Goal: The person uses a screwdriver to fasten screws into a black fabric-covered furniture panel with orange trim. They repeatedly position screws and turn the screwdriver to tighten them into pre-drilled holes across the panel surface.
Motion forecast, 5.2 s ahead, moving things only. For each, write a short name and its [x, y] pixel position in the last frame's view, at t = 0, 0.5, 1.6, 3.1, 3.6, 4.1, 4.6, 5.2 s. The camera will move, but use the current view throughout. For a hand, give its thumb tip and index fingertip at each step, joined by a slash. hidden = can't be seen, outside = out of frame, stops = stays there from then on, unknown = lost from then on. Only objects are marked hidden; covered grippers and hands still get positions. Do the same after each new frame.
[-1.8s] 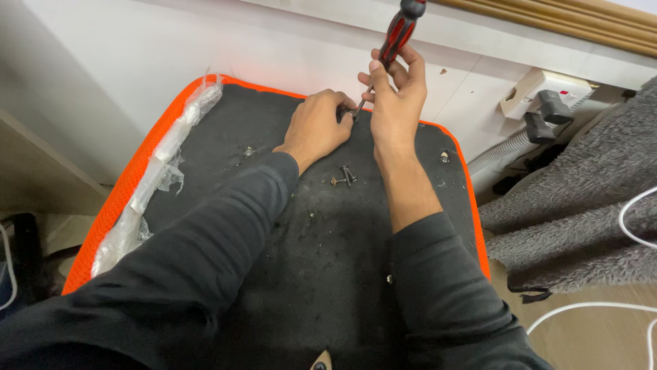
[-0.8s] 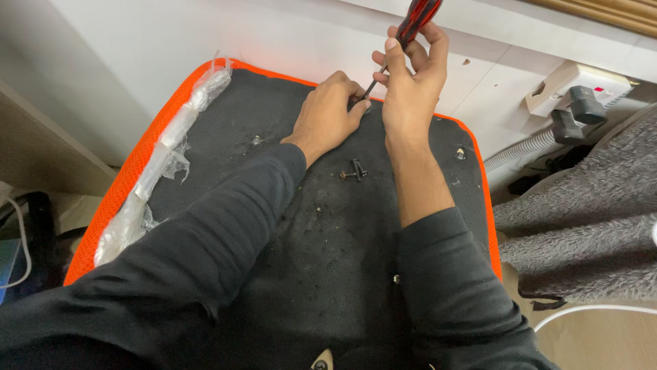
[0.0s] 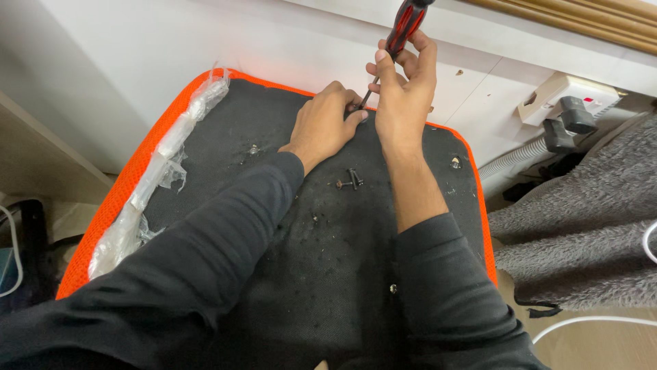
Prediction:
red and black screwdriver: [395, 45] [392, 45] [389, 45] [384, 42] [420, 47] [381, 108] [374, 110] [374, 110]
right hand: [382, 51]/[407, 28] [375, 55]/[402, 32] [378, 53]/[391, 52] [368, 52]/[385, 51] [409, 48]/[433, 28] [378, 107]/[400, 95] [371, 110]/[399, 95] [371, 111]/[397, 96]

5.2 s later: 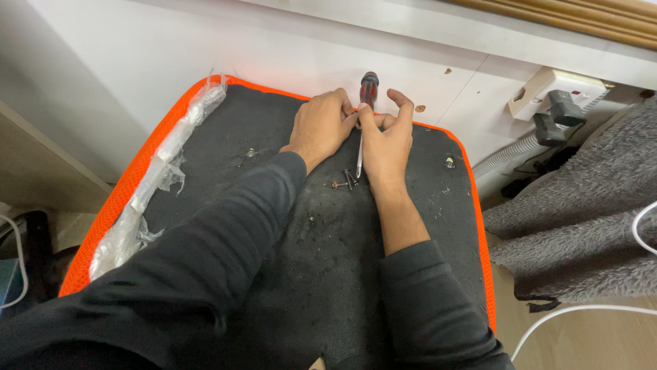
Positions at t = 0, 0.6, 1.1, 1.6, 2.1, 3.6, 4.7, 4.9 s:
red and black screwdriver: [366, 108] [370, 107] [371, 106] [371, 105] [370, 103] [394, 70] [379, 74] [370, 74]
right hand: [364, 109]/[389, 94] [367, 105]/[391, 92] [368, 106]/[392, 92] [367, 104]/[391, 91] [367, 103]/[392, 88] [374, 84]/[405, 71] [361, 92]/[386, 69] [355, 91]/[372, 79]

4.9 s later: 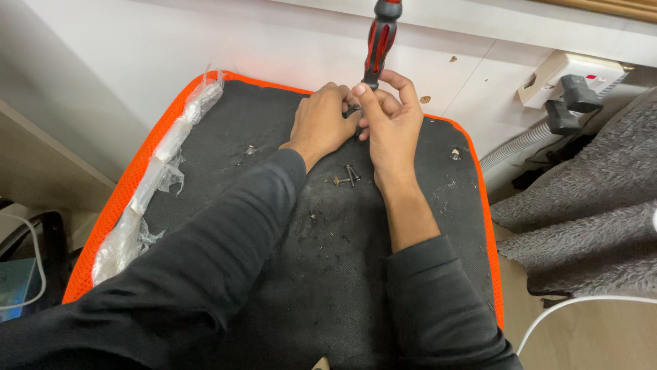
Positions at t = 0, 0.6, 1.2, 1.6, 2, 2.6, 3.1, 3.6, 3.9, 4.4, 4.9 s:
red and black screwdriver: [374, 68] [373, 70] [381, 70] [383, 69] [390, 71] [394, 74] [390, 74] [389, 75] [389, 77] [391, 80] [392, 74]
right hand: [358, 86]/[375, 73] [359, 89]/[372, 81] [367, 89]/[379, 82] [369, 87]/[382, 81] [366, 91]/[385, 82] [369, 96]/[388, 83] [373, 93]/[386, 86] [372, 93]/[386, 85] [372, 93]/[385, 85] [369, 97]/[387, 85] [367, 97]/[386, 83]

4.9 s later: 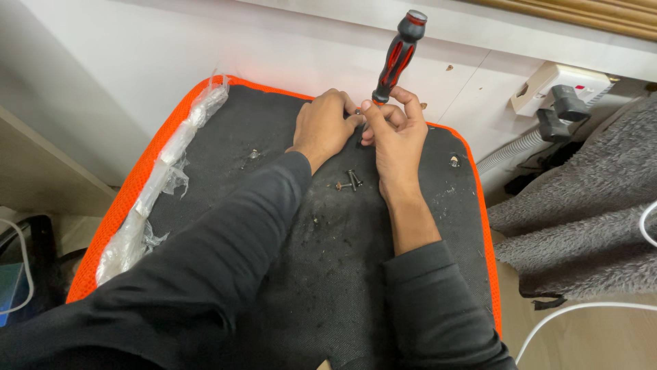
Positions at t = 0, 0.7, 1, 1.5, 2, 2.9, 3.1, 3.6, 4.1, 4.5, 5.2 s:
red and black screwdriver: [387, 80] [388, 82] [400, 69] [401, 62] [400, 56] [392, 44] [389, 36] [373, 36] [378, 39] [382, 33] [385, 33]
left hand: [361, 120]/[348, 116] [361, 121]/[352, 111] [359, 119]/[349, 115] [361, 120]/[352, 111] [362, 114]/[356, 109] [359, 111]/[361, 111] [360, 111]/[360, 109] [361, 111]/[356, 111] [363, 109]/[357, 106] [364, 112]/[361, 108] [363, 113]/[354, 111]
right hand: [364, 103]/[382, 89] [365, 103]/[385, 89] [374, 83]/[392, 72] [376, 71]/[393, 57] [376, 69]/[391, 54] [365, 43]/[381, 44] [372, 41]/[379, 51] [359, 48]/[404, 7] [354, 43]/[388, 27] [365, 43]/[386, 25] [370, 43]/[392, 16]

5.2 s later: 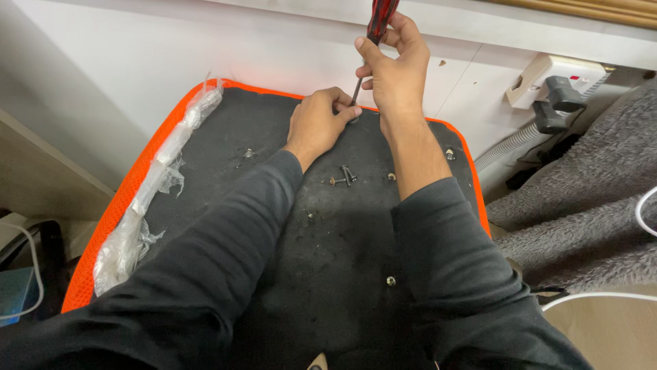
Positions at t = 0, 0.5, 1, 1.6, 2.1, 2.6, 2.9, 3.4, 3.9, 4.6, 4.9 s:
red and black screwdriver: [376, 31] [351, 32] [364, 36] [370, 36] [367, 35] [371, 31] [371, 33] [370, 31] [407, 40] [406, 102] [404, 104]
right hand: [360, 41]/[382, 14] [339, 39]/[362, 30] [343, 42]/[366, 32] [351, 41]/[376, 32] [348, 40]/[377, 19] [358, 40]/[381, 16] [353, 37]/[376, 30] [358, 38]/[384, 18] [392, 53]/[410, 44] [401, 103]/[409, 102] [398, 103]/[408, 102]

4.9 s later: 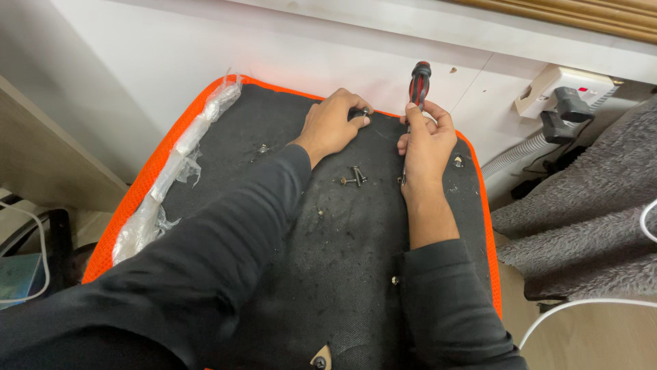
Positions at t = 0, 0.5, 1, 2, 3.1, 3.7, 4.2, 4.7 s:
red and black screwdriver: [416, 105] [419, 107] [415, 106] [411, 99] [407, 37] [396, 38] [398, 39] [406, 43]
left hand: [368, 120]/[368, 112] [368, 125]/[367, 97] [370, 120]/[365, 114] [369, 116]/[363, 115] [369, 116]/[365, 106] [366, 110]/[368, 102] [362, 111]/[370, 102] [367, 108]/[364, 106]
right hand: [410, 104]/[419, 103] [413, 107]/[424, 105] [409, 108]/[420, 106] [407, 99]/[414, 95] [390, 42]/[411, 28] [376, 50]/[401, 38] [377, 50]/[402, 34] [381, 50]/[401, 43]

